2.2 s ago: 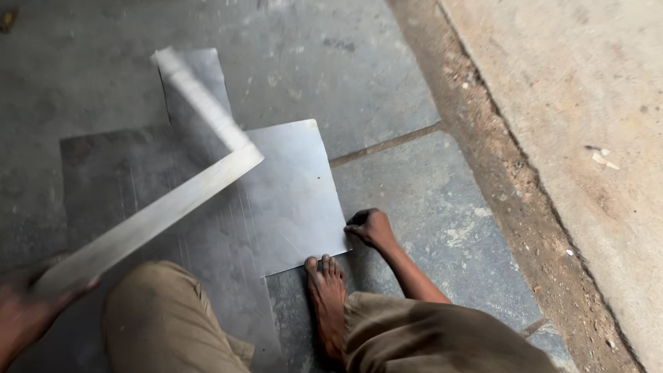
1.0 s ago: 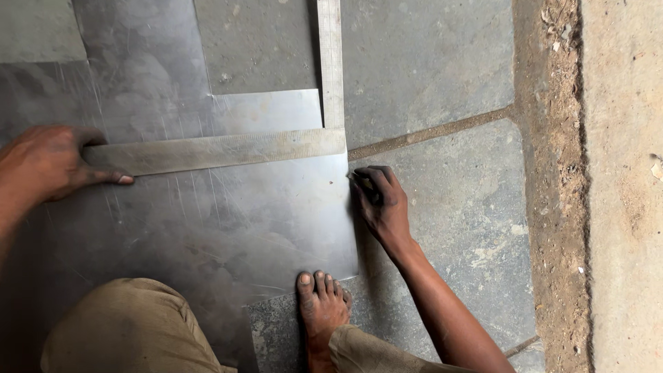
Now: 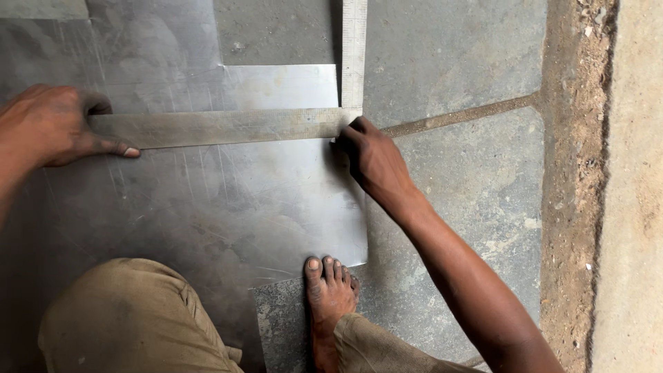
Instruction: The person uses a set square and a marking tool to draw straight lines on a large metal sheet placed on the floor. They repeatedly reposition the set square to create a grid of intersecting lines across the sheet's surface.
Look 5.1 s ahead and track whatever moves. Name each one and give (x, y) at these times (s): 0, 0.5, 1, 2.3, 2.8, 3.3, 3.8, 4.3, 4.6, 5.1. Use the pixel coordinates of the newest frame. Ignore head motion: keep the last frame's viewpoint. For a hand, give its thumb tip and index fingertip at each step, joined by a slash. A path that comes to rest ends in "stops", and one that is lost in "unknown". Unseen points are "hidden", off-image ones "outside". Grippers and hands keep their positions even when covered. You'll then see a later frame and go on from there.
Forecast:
L-shaped metal set square: (215, 127) (211, 130) (214, 130) (212, 131) (208, 129) (182, 136) (187, 133) (191, 138) stops
small yellow marking tool: (341, 144) (342, 149) (343, 147) (343, 149) (324, 197) (314, 197) (313, 195) (281, 159) (268, 159) (267, 156)
left hand: (135, 159)/(95, 118) (136, 163)/(97, 123) (139, 161)/(99, 124) (135, 163)/(95, 124) (127, 160)/(89, 119) (94, 169)/(57, 127) (103, 168)/(59, 130) (117, 170)/(87, 122) (121, 167)/(94, 123) (122, 164)/(97, 119)
right hand: (347, 147)/(342, 140) (345, 158)/(337, 146) (353, 160)/(340, 143) (346, 157)/(339, 143) (334, 214)/(327, 212) (321, 210)/(309, 193) (318, 204)/(309, 188) (292, 170)/(279, 152) (278, 169)/(265, 155) (277, 165)/(267, 153)

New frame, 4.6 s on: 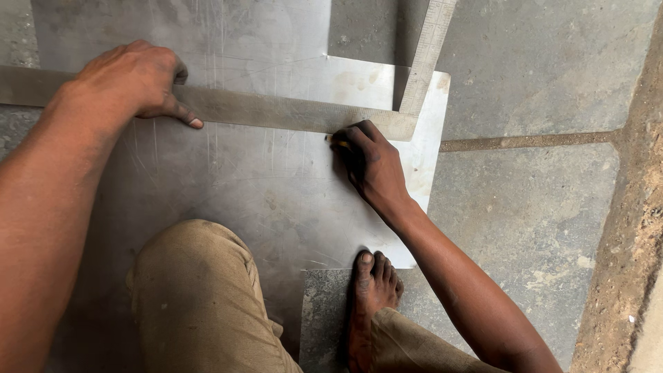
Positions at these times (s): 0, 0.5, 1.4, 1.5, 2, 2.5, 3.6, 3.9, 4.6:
L-shaped metal set square: (264, 111) (267, 111) (268, 97) (269, 95) (268, 106) (280, 141) (282, 185) stops
small yellow marking tool: (339, 143) (338, 140) (344, 136) (344, 134) (326, 208) (468, 236) (413, 234) (404, 226) (396, 219)
left hand: (198, 129)/(177, 82) (199, 127)/(181, 79) (195, 115)/(174, 64) (195, 113)/(175, 61) (193, 121)/(168, 67) (216, 172)/(193, 126) (219, 213)/(194, 170) stops
right hand: (347, 154)/(337, 139) (346, 150)/(339, 137) (345, 144)/(341, 129) (344, 142)/(340, 128) (325, 197)/(331, 193) (458, 228)/(462, 223) (409, 236)/(413, 226) (400, 230)/(404, 218) (403, 227)/(399, 219)

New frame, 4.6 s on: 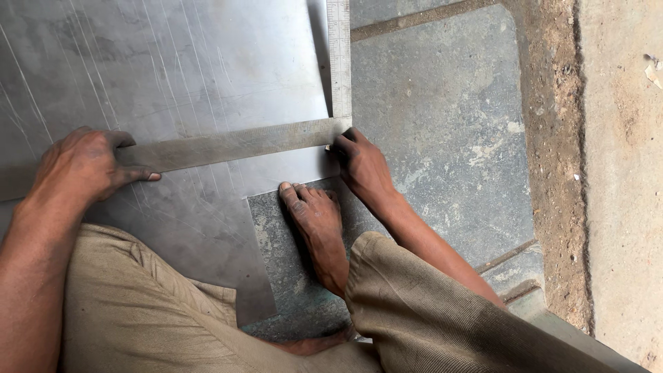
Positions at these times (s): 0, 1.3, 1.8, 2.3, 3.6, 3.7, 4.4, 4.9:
L-shaped metal set square: (220, 147) (182, 166) (189, 162) (190, 160) (214, 195) (216, 194) (209, 196) (208, 194)
small yellow marking tool: (334, 149) (316, 176) (262, 174) (262, 173) (347, 196) (355, 195) (336, 41) (358, 204)
left hand: (156, 181)/(121, 147) (125, 196)/(97, 159) (132, 194)/(108, 153) (132, 192)/(108, 152) (168, 198)/(134, 206) (167, 198)/(133, 207) (161, 196)/(129, 208) (160, 195)/(127, 204)
right hand: (342, 155)/(336, 148) (314, 182)/(310, 166) (267, 180)/(259, 169) (266, 176)/(261, 170) (348, 201)/(342, 187) (355, 196)/(347, 184) (290, 213)/(286, 185) (361, 207)/(351, 179)

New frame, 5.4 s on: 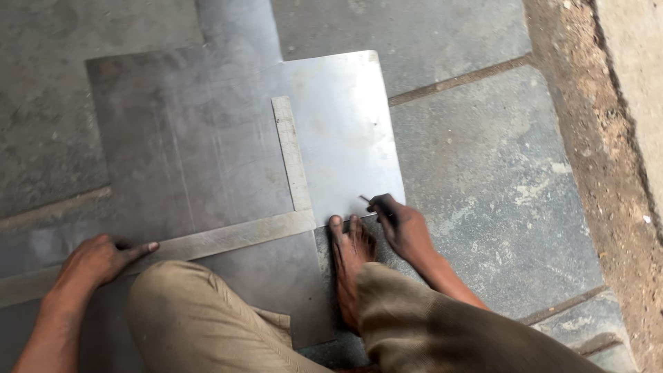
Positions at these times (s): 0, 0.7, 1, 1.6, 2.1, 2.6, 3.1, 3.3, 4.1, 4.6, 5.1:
L-shaped metal set square: (201, 245) (200, 246) (203, 242) (203, 244) (197, 247) (199, 250) (274, 160) (324, 136) (345, 176) (321, 177) (332, 168)
small yellow marking tool: (371, 203) (301, 245) (324, 184) (307, 139) (299, 114) (336, 219) (486, 191) (476, 205) (468, 219) (447, 254) (364, 297)
left hand: (156, 246)/(125, 252) (156, 247)/(122, 263) (157, 244)/(125, 258) (153, 242)/(121, 259) (149, 245)/(116, 264) (145, 246)/(111, 263) (235, 144)/(212, 132) (312, 117)/(300, 97) (334, 150)/(330, 137) (312, 147)/(303, 126) (319, 152)/(325, 124)
right hand: (376, 210)/(370, 205) (291, 238)/(299, 233) (332, 196)/(326, 185) (316, 155)/(312, 135) (307, 127)/(298, 105) (355, 235)/(340, 210) (486, 195)/(494, 193) (478, 207)/(482, 211) (468, 219)/(471, 220) (442, 254)/(450, 259) (362, 290)/(369, 288)

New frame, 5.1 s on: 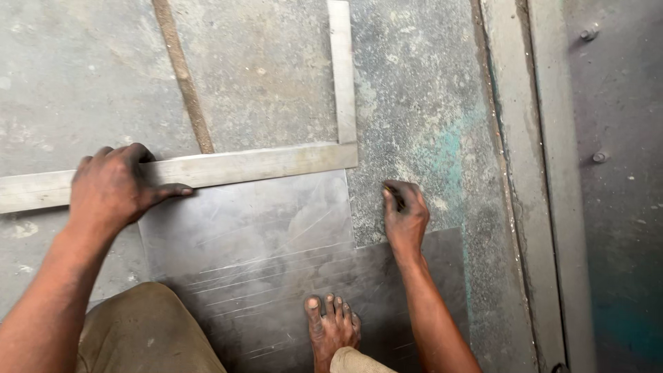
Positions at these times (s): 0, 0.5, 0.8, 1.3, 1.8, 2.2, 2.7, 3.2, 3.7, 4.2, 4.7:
L-shaped metal set square: (218, 168) (221, 170) (226, 168) (233, 166) (227, 173) (208, 186) (214, 182) (211, 181) (214, 177) (224, 173) (222, 175)
small yellow marking tool: (394, 194) (390, 184) (367, 175) (349, 170) (354, 217) (360, 177) (360, 177) (342, 247) (311, 219) (261, 192) (273, 198)
left hand: (187, 198)/(144, 164) (184, 200)/(139, 165) (186, 200)/(145, 168) (187, 199)/(145, 166) (186, 204)/(148, 173) (149, 220)/(121, 189) (152, 219)/(119, 184) (148, 215)/(113, 178) (169, 203)/(147, 164) (183, 197)/(160, 163) (187, 196)/(164, 164)
right hand: (386, 191)/(387, 180) (383, 186)/(385, 176) (360, 178)/(362, 170) (342, 174)/(343, 165) (362, 225)/(353, 226) (352, 182)/(353, 173) (355, 179)/(354, 174) (343, 251)/(339, 249) (311, 225)/(308, 212) (260, 200)/(258, 189) (281, 213)/(277, 214)

